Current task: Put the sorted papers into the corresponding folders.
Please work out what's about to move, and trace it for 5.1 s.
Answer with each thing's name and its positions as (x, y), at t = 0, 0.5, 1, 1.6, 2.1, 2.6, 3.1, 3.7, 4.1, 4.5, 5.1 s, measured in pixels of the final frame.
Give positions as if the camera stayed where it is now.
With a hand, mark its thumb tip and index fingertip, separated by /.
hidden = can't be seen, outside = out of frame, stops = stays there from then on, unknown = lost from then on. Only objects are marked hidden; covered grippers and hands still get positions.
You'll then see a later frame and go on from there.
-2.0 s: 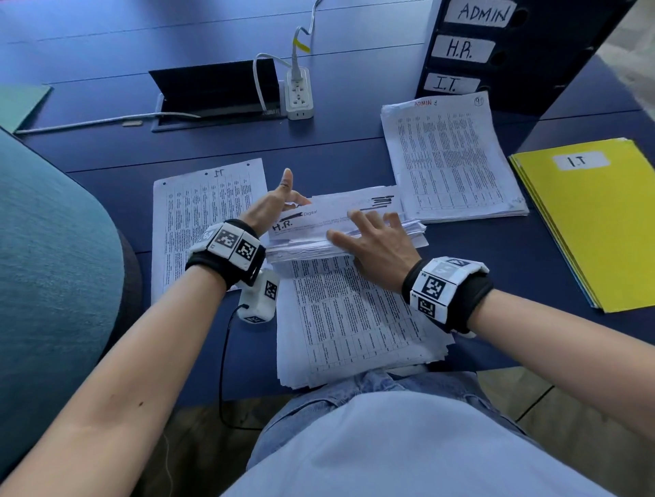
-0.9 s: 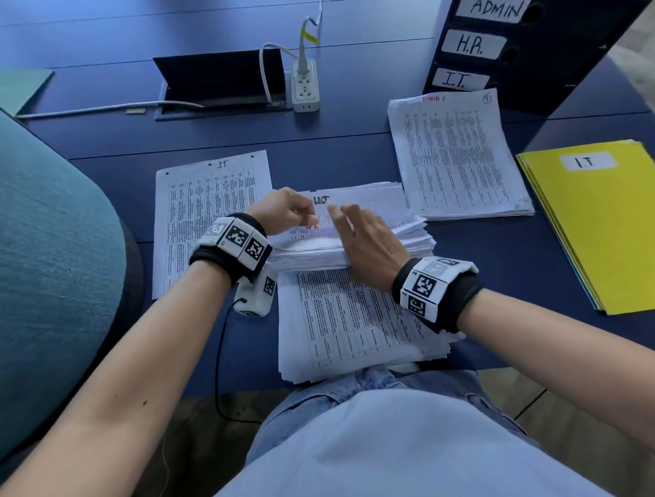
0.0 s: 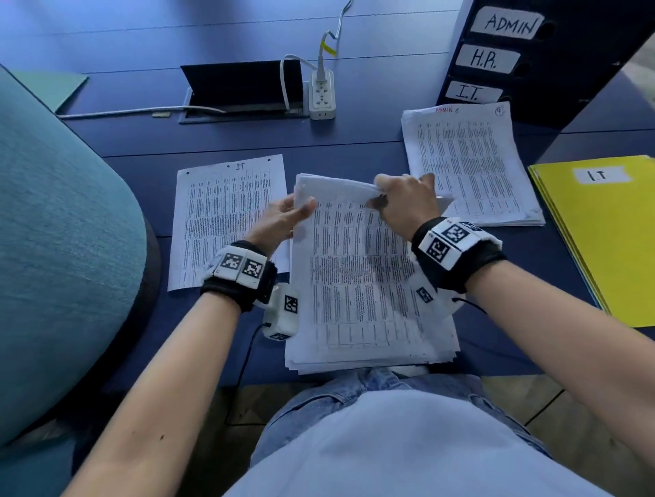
paper stack marked HR: (363, 272) (368, 134) (379, 154) (486, 223) (514, 256) (513, 255) stops
left hand: (325, 200)/(323, 206) (317, 92)/(308, 84) (334, 157)/(326, 140) (449, 174)/(438, 180) (456, 227)/(434, 215) (455, 217)/(426, 200) (338, 197)/(337, 192) (318, 240)/(315, 194) (314, 243)/(315, 197) (306, 227)/(306, 189) (312, 209)/(319, 203)
right hand: (371, 191)/(378, 194) (439, 103)/(441, 110) (448, 141)/(470, 132) (553, 192)/(553, 162) (508, 223)/(525, 177) (477, 232)/(486, 200) (389, 212)/(396, 177) (338, 273)/(343, 195) (336, 274)/(329, 197) (332, 274)/(333, 195) (331, 271)/(334, 197)

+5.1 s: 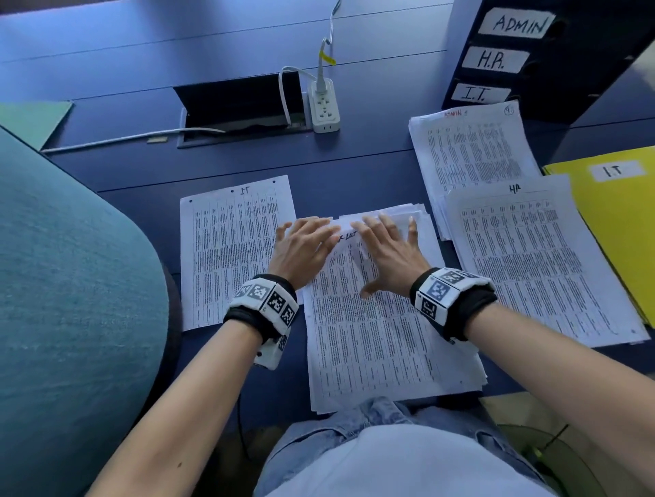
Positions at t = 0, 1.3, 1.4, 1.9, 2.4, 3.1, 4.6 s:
printed sheet marked TASK LIST: (381, 309) (381, 308) (382, 307) (376, 283) (353, 125) (363, 131) (362, 176)
left hand: (337, 238)/(339, 226) (313, 240)/(318, 229) (306, 246)/(318, 218) (323, 240)/(325, 256) (304, 159)/(278, 162) (376, 240)/(350, 214) (331, 248)/(327, 217)
right hand: (358, 296)/(354, 219) (353, 244)/(366, 221) (370, 220)/(375, 222) (376, 201)/(396, 167) (409, 144)/(401, 147) (411, 143)/(406, 139) (358, 253)/(352, 244)

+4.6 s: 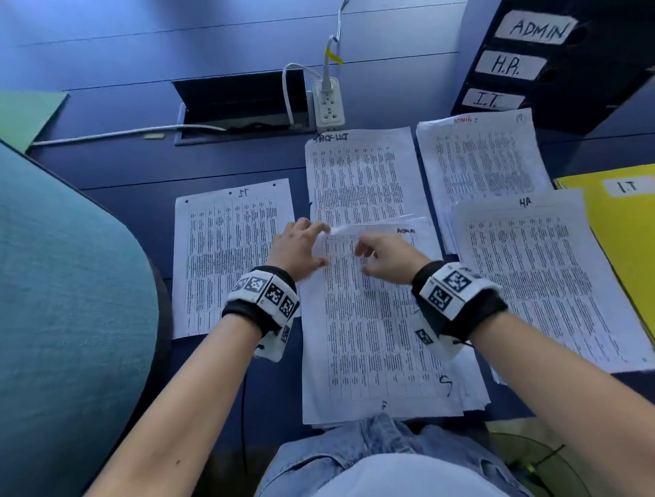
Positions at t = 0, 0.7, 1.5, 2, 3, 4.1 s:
paper stack marked Admin: (379, 323) (378, 325) (378, 332) (377, 331) (394, 235) (441, 59)
left hand: (331, 258)/(328, 225) (327, 248)/(336, 250) (328, 241)/(333, 218) (324, 225)/(329, 248) (357, 210)/(352, 214) (377, 117)/(381, 130)
right hand: (359, 265)/(353, 255) (356, 304)/(364, 223) (357, 298)/(351, 240) (373, 329)/(364, 259) (431, 159)/(454, 138) (480, 195)/(480, 163)

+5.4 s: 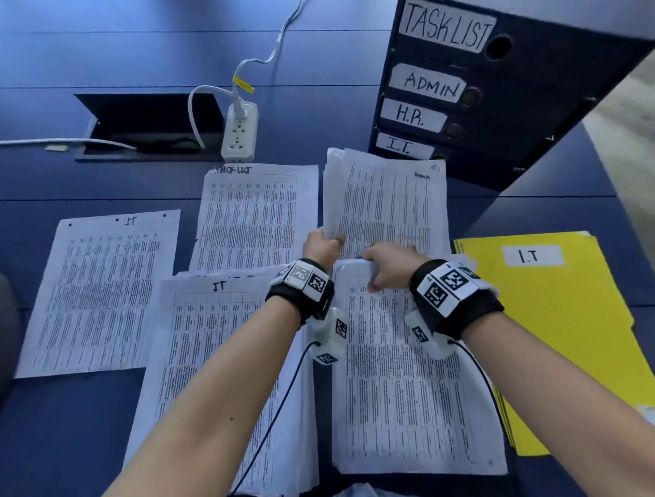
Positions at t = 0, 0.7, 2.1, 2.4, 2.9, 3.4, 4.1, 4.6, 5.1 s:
printed sheets marked IT: (210, 364) (210, 364) (190, 404) (188, 409) (198, 419) (194, 423) (87, 297) (63, 308) (82, 302)
left hand: (344, 236)/(339, 236) (251, 227)/(253, 220) (163, 271)/(168, 292) (169, 286)/(166, 296) (158, 279)/(177, 301) (185, 301)/(191, 280) (60, 259)/(64, 248) (71, 290)/(48, 248) (92, 295)/(90, 268)
right hand: (369, 287)/(364, 276) (297, 277)/(295, 253) (216, 344)/(227, 294) (226, 345)/(214, 324) (243, 363)/(215, 325) (213, 331)/(210, 318) (193, 277)/(201, 263) (156, 314)/(168, 294) (178, 285)/(174, 276)

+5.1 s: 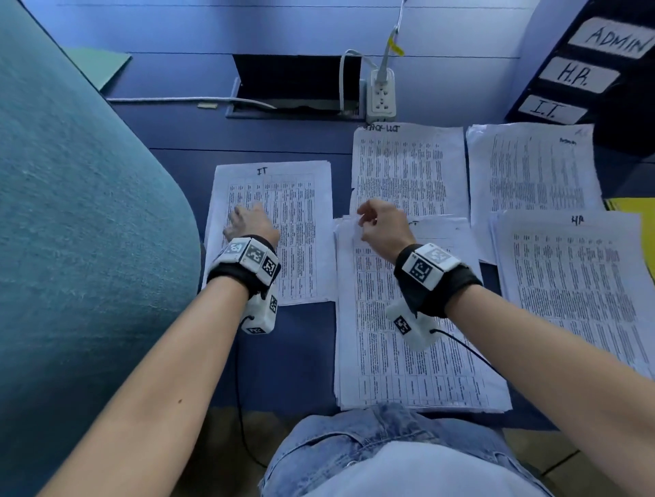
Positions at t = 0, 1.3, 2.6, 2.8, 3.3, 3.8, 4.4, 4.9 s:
paper stack marked TASK LIST in red and black: (414, 313) (429, 327) (435, 334) (437, 330) (425, 335) (430, 334) (433, 331) (446, 327)
left hand: (266, 233)/(259, 209) (377, 223)/(378, 221) (361, 222)/(366, 230) (365, 217)/(369, 233) (363, 209)/(363, 222) (374, 242)/(371, 246) (369, 232)/(370, 218) (366, 208)/(373, 222)
right hand: (366, 221)/(357, 214) (391, 265)/(404, 213) (402, 232)/(412, 218) (408, 224)/(411, 198) (422, 307)/(410, 293) (414, 267)/(404, 223) (414, 273)/(401, 238) (429, 301)/(411, 275)

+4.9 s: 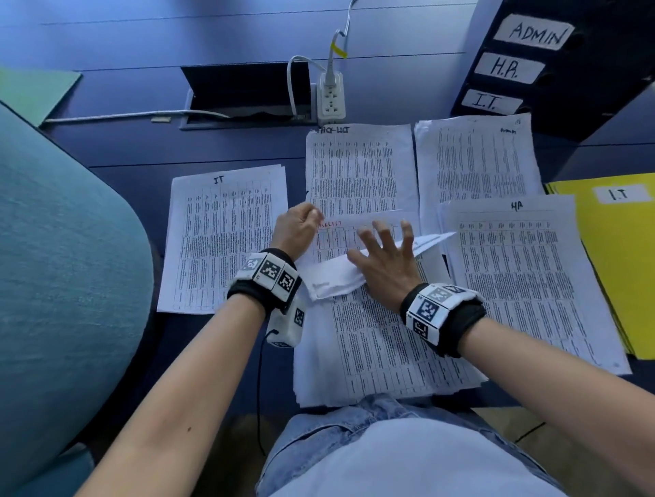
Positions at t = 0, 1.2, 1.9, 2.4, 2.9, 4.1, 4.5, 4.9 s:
left hand: (314, 210)/(323, 223) (330, 221)/(328, 243) (293, 205)/(324, 232) (319, 212)/(314, 232) (319, 234)/(326, 240) (329, 222)/(321, 216) (339, 224)/(336, 218) (343, 220)/(322, 253)
right hand: (382, 294)/(363, 270) (362, 271)/(349, 242) (364, 283)/(348, 245) (352, 275)/(339, 253) (373, 277)/(360, 236) (363, 289)/(349, 262) (360, 267)/(346, 247) (372, 269)/(353, 230)

